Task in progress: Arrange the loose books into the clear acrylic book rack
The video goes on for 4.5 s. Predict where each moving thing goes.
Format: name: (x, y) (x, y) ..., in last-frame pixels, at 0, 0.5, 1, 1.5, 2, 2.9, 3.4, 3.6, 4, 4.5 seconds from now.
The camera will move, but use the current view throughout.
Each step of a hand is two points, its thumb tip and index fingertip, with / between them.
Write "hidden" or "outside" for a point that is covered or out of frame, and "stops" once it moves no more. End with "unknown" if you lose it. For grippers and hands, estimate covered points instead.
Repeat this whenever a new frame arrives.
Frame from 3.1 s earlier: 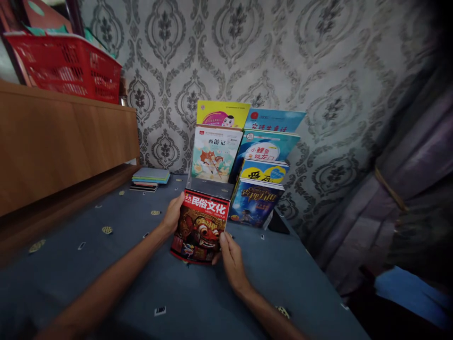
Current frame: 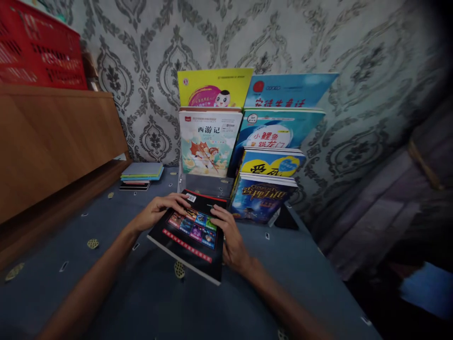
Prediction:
red folk culture book: (191, 232) (198, 217) (199, 201) (203, 165) (202, 165) (202, 170) stops
left hand: (178, 212)/(187, 215) (185, 204)/(192, 205) (187, 189)/(191, 186) (186, 165)/(187, 159) (182, 163)/(183, 164) (182, 169)/(184, 170) (182, 170)/(185, 165) (182, 170)/(185, 163) (181, 170)/(183, 162) (179, 168)/(181, 161)
right hand: (216, 234)/(208, 221) (216, 222)/(210, 212) (219, 202)/(213, 190) (222, 173)/(221, 172) (222, 171)/(225, 164) (216, 180)/(221, 165) (211, 182)/(221, 163) stops

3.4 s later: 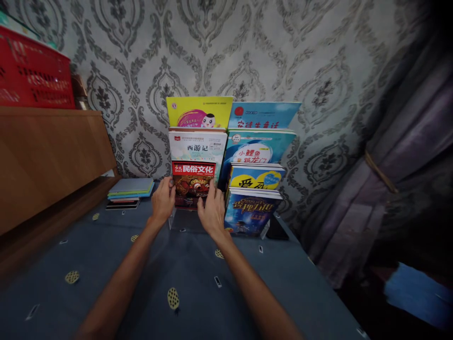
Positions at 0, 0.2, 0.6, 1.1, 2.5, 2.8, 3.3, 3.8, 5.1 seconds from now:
thin gray-blue notebook: (132, 185) (132, 185) (132, 185) (132, 185) (132, 185) (131, 186) (131, 186) (132, 185) (128, 211)
left hand: (173, 187)/(175, 181) (172, 187)/(175, 180) (171, 187)/(174, 179) (170, 185)/(171, 177) (147, 201)/(143, 192) (151, 194)/(143, 187) (150, 195)/(144, 190) (150, 196)/(145, 192) (132, 223)/(139, 220)
right hand: (202, 198)/(210, 179) (202, 198)/(209, 178) (201, 198)/(209, 179) (202, 196)/(208, 179) (157, 259)/(155, 259) stops

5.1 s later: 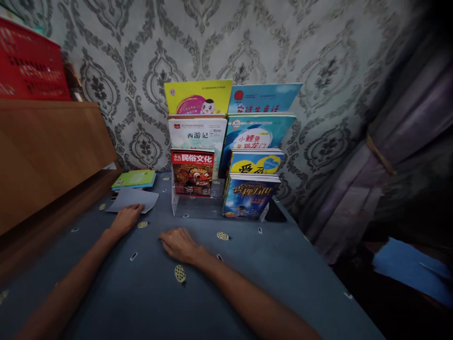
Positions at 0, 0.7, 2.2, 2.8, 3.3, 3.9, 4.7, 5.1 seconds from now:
thin gray-blue notebook: (133, 200) (140, 237) (204, 283) (208, 293) stops
left hand: (138, 212)/(144, 209) (135, 257)/(150, 246) (183, 314)/(202, 330) (191, 253)/(193, 248) (196, 253)/(199, 246) (197, 254)/(205, 248) (213, 261)/(219, 252) (207, 264)/(217, 251)
right hand: (164, 243)/(162, 244) (179, 257)/(170, 246) (208, 263)/(198, 257) (204, 267)/(200, 250) (205, 264)/(203, 244) (215, 252)/(209, 244) (221, 244)/(214, 240) (218, 248)/(211, 242)

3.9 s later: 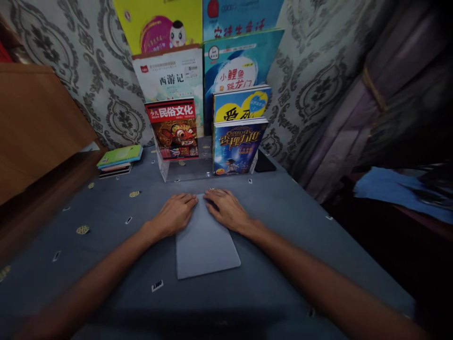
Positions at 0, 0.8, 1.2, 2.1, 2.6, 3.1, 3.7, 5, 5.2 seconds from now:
thin gray-blue notebook: (203, 235) (204, 235) (203, 234) (197, 211) (197, 211) (197, 211) (197, 211) (197, 206) (197, 207)
left hand: (190, 209)/(199, 203) (206, 211)/(212, 204) (200, 214)/(209, 203) (189, 197)/(193, 190) (181, 195)/(181, 198) (194, 209)/(200, 199) (193, 209)/(199, 200) (184, 206)/(188, 194) (183, 206)/(188, 194)
right hand: (207, 204)/(201, 199) (213, 196)/(206, 195) (210, 200)/(204, 197) (208, 205)/(203, 198) (208, 205)/(202, 200) (207, 205)/(201, 198) (207, 206)/(201, 196) (207, 202)/(202, 197) (208, 202)/(202, 197)

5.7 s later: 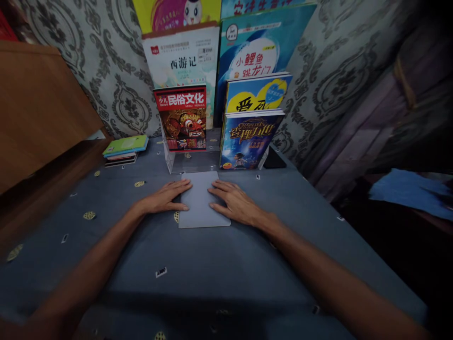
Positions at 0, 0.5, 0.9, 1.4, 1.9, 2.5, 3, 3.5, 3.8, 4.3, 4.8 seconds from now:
thin gray-blue notebook: (202, 198) (202, 199) (202, 199) (201, 198) (202, 199) (203, 199) (199, 204) (194, 215) (181, 241) (174, 264) (192, 183)
left hand: (187, 209)/(192, 185) (189, 208)/(196, 198) (193, 212)/(194, 210) (200, 219)/(198, 222) (193, 209)/(194, 210) (180, 198)/(184, 187) (186, 190)/(188, 187) (183, 190)/(184, 189) (186, 195)/(179, 202) (190, 200)/(178, 209) (174, 173)/(186, 181)
right hand: (211, 205)/(206, 191) (209, 205)/(201, 202) (204, 219)/(201, 208) (203, 221)/(200, 219) (206, 210)/(209, 217) (215, 198)/(208, 193) (212, 199)/(206, 197) (205, 219)/(202, 211) (212, 304)/(196, 247) (193, 287)/(183, 276) (216, 182)/(222, 200)

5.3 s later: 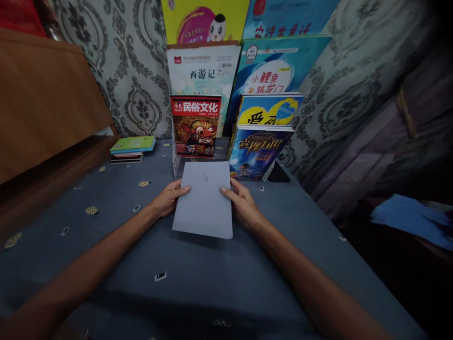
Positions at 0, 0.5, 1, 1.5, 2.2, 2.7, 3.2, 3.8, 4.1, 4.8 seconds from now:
thin gray-blue notebook: (205, 197) (204, 211) stops
left hand: (193, 188)/(198, 183) (186, 188)/(185, 181) (187, 194)/(190, 190) (186, 193)/(190, 193) (187, 194)/(189, 193) (190, 195)/(191, 191) (192, 197)/(193, 191) (198, 206)/(196, 191) (198, 205)/(196, 191) (199, 212)/(195, 190)
right hand: (219, 187)/(216, 179) (213, 203)/(214, 193) (221, 199)/(221, 188) (192, 203)/(190, 191) (211, 200)/(210, 188) (211, 200)/(212, 188) (211, 201)/(210, 189) (207, 211)/(211, 193) (207, 211)/(211, 195) (206, 233)/(211, 203)

